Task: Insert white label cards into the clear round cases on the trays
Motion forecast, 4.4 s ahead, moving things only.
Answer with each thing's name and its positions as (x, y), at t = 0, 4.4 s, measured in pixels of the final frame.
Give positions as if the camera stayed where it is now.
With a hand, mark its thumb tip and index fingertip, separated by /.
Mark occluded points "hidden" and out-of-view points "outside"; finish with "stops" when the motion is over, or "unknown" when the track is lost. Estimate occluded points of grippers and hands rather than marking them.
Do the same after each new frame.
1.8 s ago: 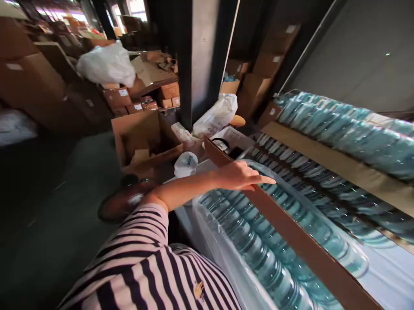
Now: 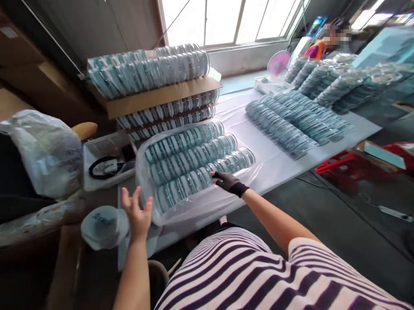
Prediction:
right hand: (215, 181)/(211, 174) (257, 156)/(253, 157)

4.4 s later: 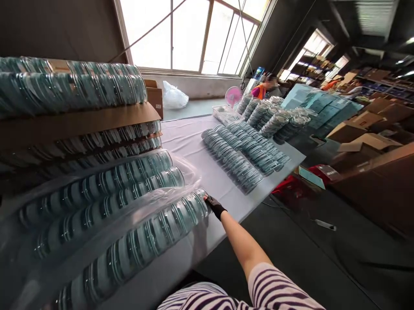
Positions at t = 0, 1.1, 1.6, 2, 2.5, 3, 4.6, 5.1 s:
row of clear round cases: (133, 251) (146, 242) (145, 240) (147, 238) (144, 237) (141, 243) (164, 226) (159, 233)
right hand: (201, 197)/(200, 194) (134, 261)/(132, 251) (54, 292)/(63, 285) (60, 273)/(71, 265) (56, 282)/(65, 273) outside outside/(91, 309) (106, 250)/(113, 243)

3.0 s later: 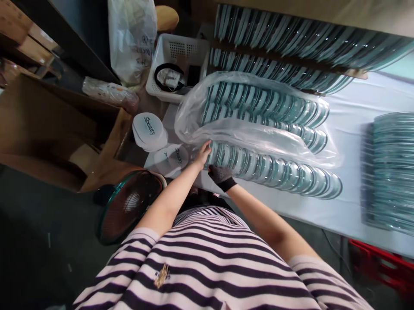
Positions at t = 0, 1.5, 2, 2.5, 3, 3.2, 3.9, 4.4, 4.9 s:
left hand: (210, 148)/(210, 141) (217, 152)/(219, 143) (226, 163)/(229, 152) (231, 167)/(235, 156) (244, 172)/(249, 159) (243, 176)/(249, 163) (248, 175)/(254, 163) (252, 176)/(259, 165) (262, 181)/(271, 168)
right hand: (210, 170)/(210, 169) (222, 176)/(219, 172) (242, 152)/(241, 151) (239, 159)/(236, 156) (259, 156)/(257, 156) (251, 155)/(249, 151) (258, 174)/(253, 173) (263, 166)/(260, 164) (283, 170)/(279, 170)

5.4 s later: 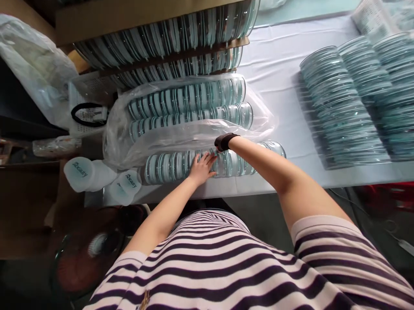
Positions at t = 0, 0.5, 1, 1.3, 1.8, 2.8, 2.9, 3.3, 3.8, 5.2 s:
left hand: (215, 171)/(216, 157) (214, 170)/(217, 156) (224, 170)/(226, 154) (225, 171)/(227, 155) (225, 171)/(225, 155) (241, 169)/(241, 154) (240, 169)/(240, 153) (240, 169)/(241, 154) (254, 168)/(255, 153) (264, 167)/(269, 153)
right hand: (220, 153)/(219, 151) (221, 168)/(220, 164) (234, 152)/(236, 151) (230, 151)/(232, 147) unknown

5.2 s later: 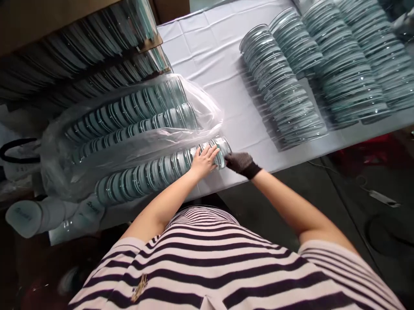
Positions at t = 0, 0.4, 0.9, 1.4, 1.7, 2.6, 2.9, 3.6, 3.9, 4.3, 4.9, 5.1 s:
stack of white label cards: (87, 214) (87, 214) (87, 214) (93, 218) (93, 217) (92, 212) (83, 210) (74, 229) (132, 218) (170, 197) (177, 175) (173, 176)
left hand: (215, 164)/(218, 149) (212, 166)/(216, 151) (96, 219)/(86, 217) unknown
right hand: (224, 161)/(224, 160) (223, 178)/(218, 176) (108, 215)/(104, 208) (96, 214)/(93, 203) (93, 212)/(95, 205) (95, 208)/(98, 206) (85, 210)/(91, 206) (72, 220)/(91, 213) (134, 209)/(145, 202) (182, 197)/(181, 190) (197, 180)/(200, 161) (188, 186)/(192, 168)

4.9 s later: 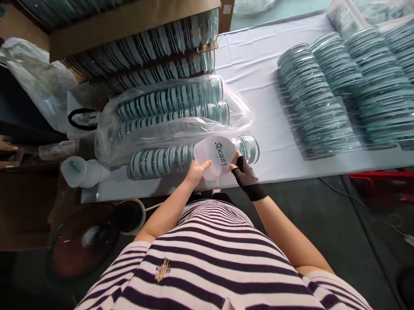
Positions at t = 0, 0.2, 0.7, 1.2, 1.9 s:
stack of white label cards: (212, 157) (208, 157) (235, 124) (246, 127) (244, 127)
single white label card: hidden (220, 155) (265, 170) (262, 164) (249, 156)
left hand: (212, 160)/(210, 157) (212, 160)/(210, 157) (231, 129)/(233, 126) (242, 130)/(242, 128) (240, 131)/(240, 128)
right hand: (230, 163)/(232, 150) (222, 167)/(225, 155) (273, 177)/(271, 180) (269, 167)/(267, 170) (251, 164)/(248, 164)

